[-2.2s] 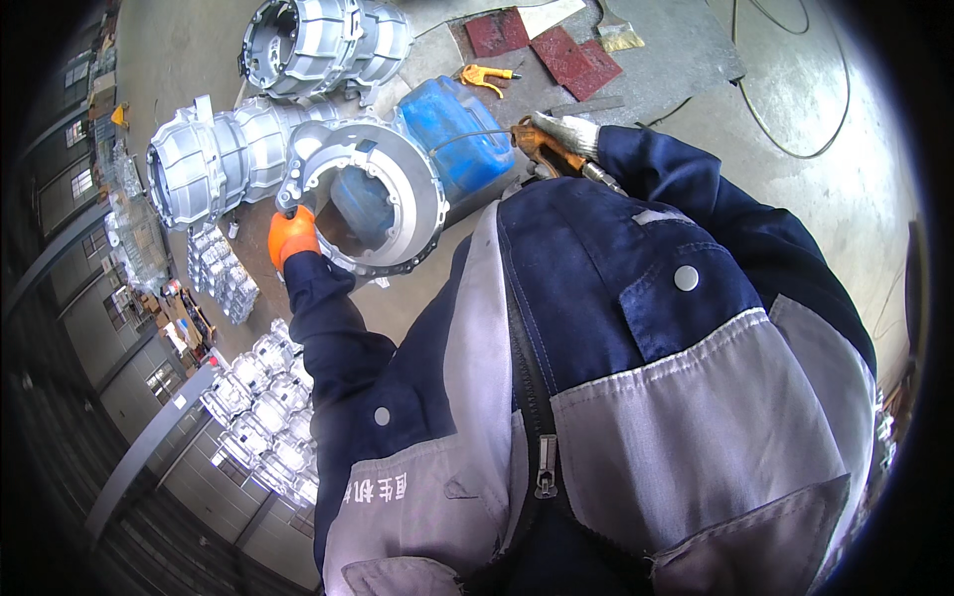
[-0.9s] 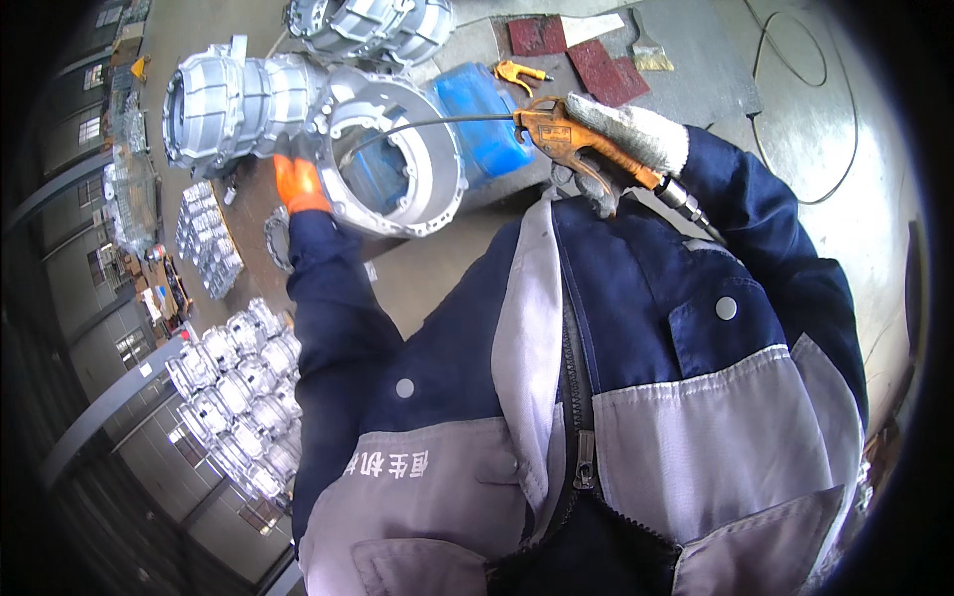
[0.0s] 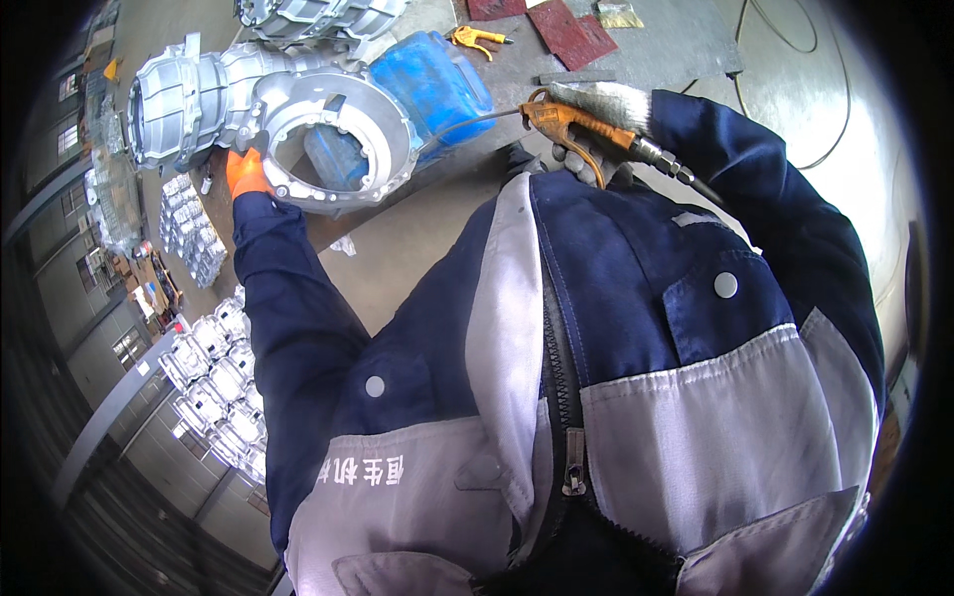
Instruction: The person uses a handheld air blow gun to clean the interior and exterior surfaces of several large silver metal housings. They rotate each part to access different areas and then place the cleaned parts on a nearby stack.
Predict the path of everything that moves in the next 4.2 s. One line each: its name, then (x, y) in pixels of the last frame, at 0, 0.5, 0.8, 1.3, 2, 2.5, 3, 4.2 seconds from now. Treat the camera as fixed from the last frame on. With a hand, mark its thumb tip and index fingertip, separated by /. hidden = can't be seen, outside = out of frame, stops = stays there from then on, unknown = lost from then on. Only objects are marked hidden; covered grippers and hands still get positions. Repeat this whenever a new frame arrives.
orange air blow gun with long nozzle: (568, 122) (561, 127) (560, 127) (558, 128) (563, 137) (558, 137) (545, 136) (550, 137)
right hand: (550, 87)/(547, 123) (542, 93)/(535, 121) (540, 94)/(526, 121) (538, 99)/(527, 125) (551, 99)/(540, 125) (545, 102)/(535, 129) (537, 103)/(528, 136) (533, 105)/(532, 135)

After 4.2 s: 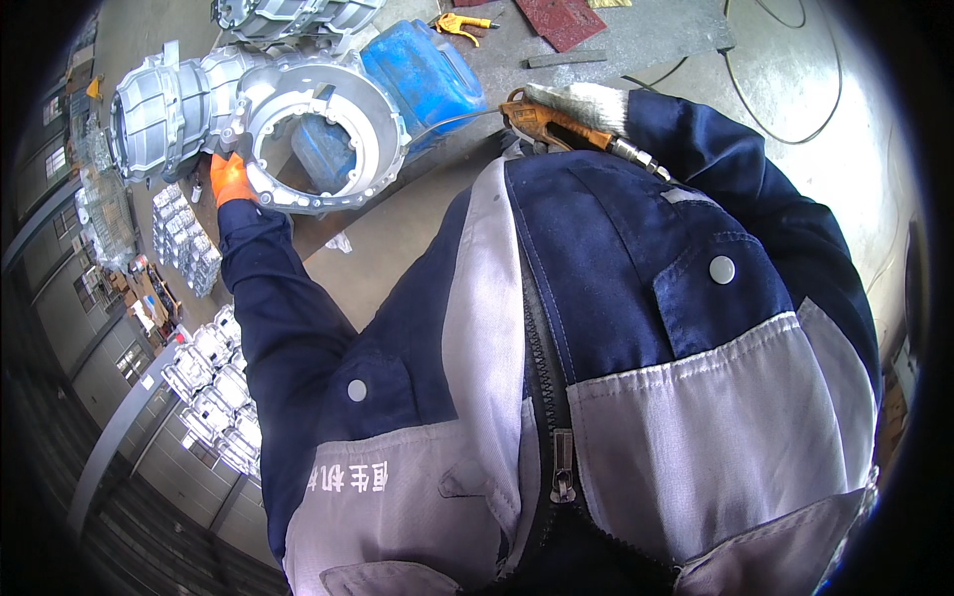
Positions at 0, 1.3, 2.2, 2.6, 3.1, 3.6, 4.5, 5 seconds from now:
orange air blow gun with long nozzle: (544, 121) (541, 123) (532, 101) (531, 99) (534, 100) (531, 102) (523, 72) (519, 72)
right hand: (526, 89)/(525, 119) (526, 84)/(520, 117) (524, 63)/(513, 94) (525, 63)/(511, 91) (530, 67)/(516, 93) (527, 69)/(515, 99) (524, 37)/(504, 61) (519, 38)/(500, 62)

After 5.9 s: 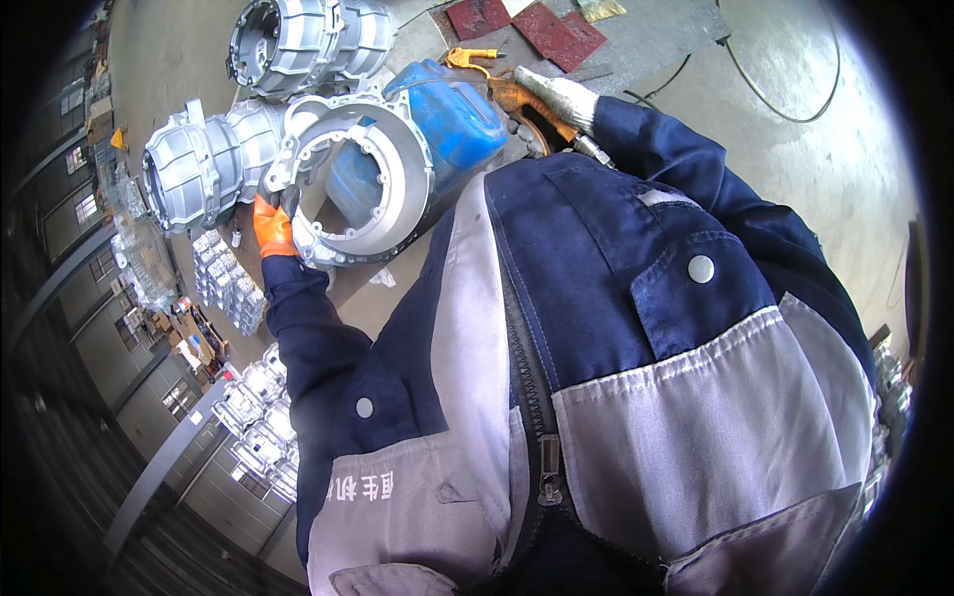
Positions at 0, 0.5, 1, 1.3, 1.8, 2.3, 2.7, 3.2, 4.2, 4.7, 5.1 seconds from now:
orange air blow gun with long nozzle: (525, 104) (523, 105) (523, 106) (529, 112) (534, 127) (567, 123) (565, 138) (557, 131) (565, 64) (510, 68) (506, 147)
shallow silver metal housing: (352, 179) (351, 179) (350, 180) (350, 182) (350, 183) (347, 187) (347, 186) (347, 186) (338, 193) (333, 187) (349, 191)
left hand: (294, 192)/(276, 171) (293, 192)/(274, 172) (292, 191)/(274, 171) (288, 194)/(272, 177) (281, 194)/(265, 181) (281, 197)/(270, 188) (280, 196)/(273, 190) (281, 194)/(273, 190) (305, 188)/(291, 188) (296, 202)/(286, 192) (305, 206)/(318, 211)
right hand: (516, 69)/(502, 93) (513, 69)/(501, 96) (512, 75)/(504, 99) (521, 77)/(512, 103) (521, 92)/(515, 122) (547, 90)/(541, 118) (549, 108)/(542, 133) (536, 106)/(524, 129) (564, 28)/(536, 57) (498, 34)/(489, 60) (476, 117)/(498, 132)

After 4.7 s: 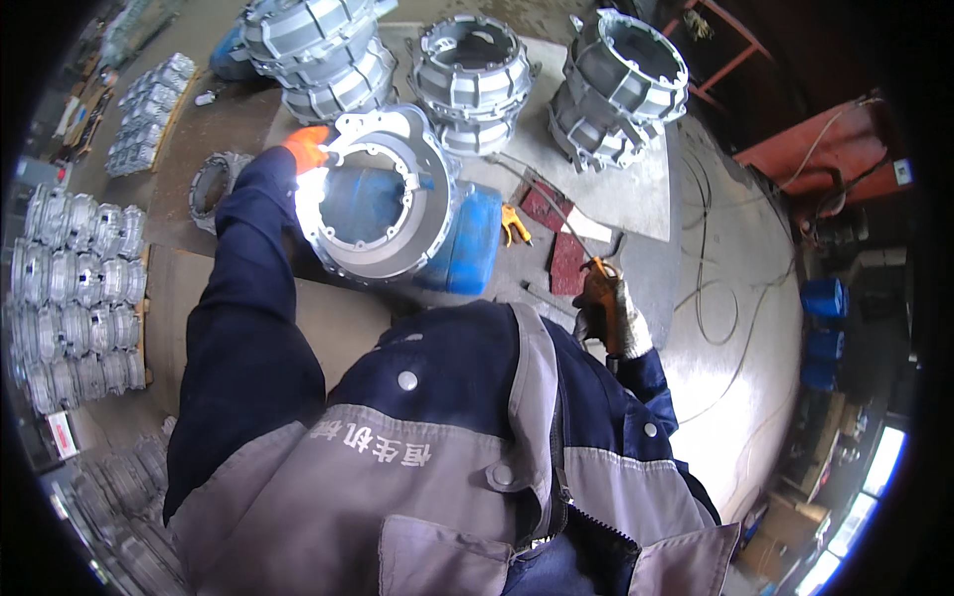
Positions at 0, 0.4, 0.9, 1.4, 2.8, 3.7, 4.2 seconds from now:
orange air blow gun with long nozzle: (604, 292) (566, 327) (560, 324) (572, 330) (415, 276) (466, 389) (548, 467)
shallow silver metal housing: (376, 194) (357, 203) (336, 184) (323, 193) (199, 176) stops
left hand: (326, 158)/(325, 140) (307, 164)/(303, 178) (417, 208)/(400, 197) (393, 216)/(386, 212) (234, 191)/(227, 186) (349, 184)/(350, 163) (506, 177)/(506, 149)
right hand: (629, 279)/(591, 273) (580, 301)/(552, 309) (573, 307)/(551, 314) (581, 307)/(561, 307) (415, 250)/(414, 264) (480, 387)/(462, 372) (570, 478)/(553, 444)

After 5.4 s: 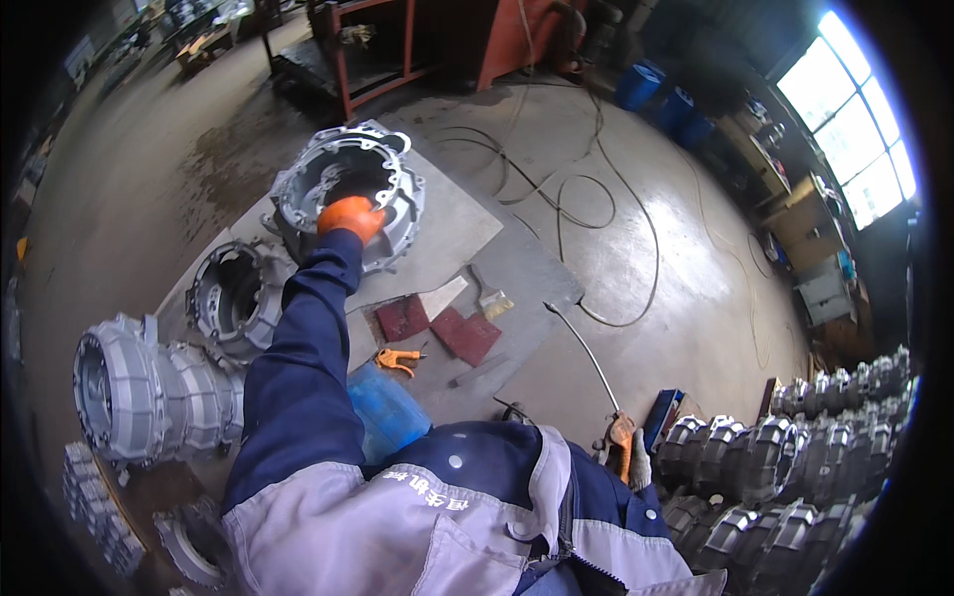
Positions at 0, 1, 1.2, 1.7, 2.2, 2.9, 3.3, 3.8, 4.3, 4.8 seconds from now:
orange air blow gun with long nozzle: (622, 437) (585, 327) (582, 326) (588, 326) (537, 309) (548, 383) (547, 382) (523, 398) (530, 393) (540, 367)
ribbed silver metal housing: (347, 185) (355, 442) (342, 451) (335, 450) (339, 449) (354, 453) stops
left hand: (382, 211)/(364, 210) (389, 474)/(376, 474) (373, 494)/(359, 489) (368, 401)/(341, 412) (393, 448)/(372, 446) (392, 448)/(383, 456) (389, 433)/(378, 452) (384, 438)/(375, 457) (354, 418)/(356, 438) (393, 455)/(369, 446)
right hand: (644, 428)/(609, 425) (602, 307)/(570, 317) (596, 305)/(567, 325) (600, 312)/(571, 323) (547, 293)/(520, 312) (553, 367)/(528, 370) (548, 368)/(533, 386) (520, 379)/(512, 400) (529, 377)/(522, 399) (544, 351)/(533, 371)

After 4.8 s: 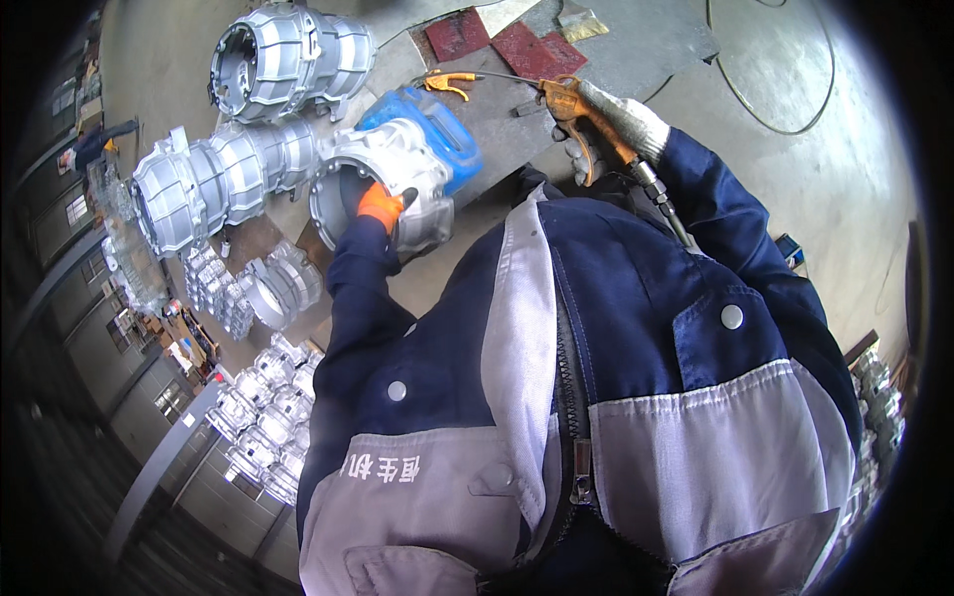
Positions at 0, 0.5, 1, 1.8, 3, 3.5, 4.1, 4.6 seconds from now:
orange air blow gun with long nozzle: (578, 113) (576, 142) (568, 162) (552, 168) (379, 189) (565, 147) (565, 158) (561, 156)
ribbed silver metal housing: (380, 189) (357, 197) (365, 199) (367, 199) (368, 198) (373, 198) stops
left hand: (408, 193)/(389, 181) (377, 215)/(365, 194) (390, 208)/(369, 189) (393, 210)/(374, 190) (403, 225)/(390, 214) (401, 227)/(396, 214) stops
right hand: (583, 90)/(570, 116) (573, 107)/(562, 140) (559, 130)/(555, 159) (544, 139)/(538, 165) (370, 209)/(405, 203) (562, 123)/(552, 148) (565, 131)/(551, 154) (558, 129)/(547, 152)

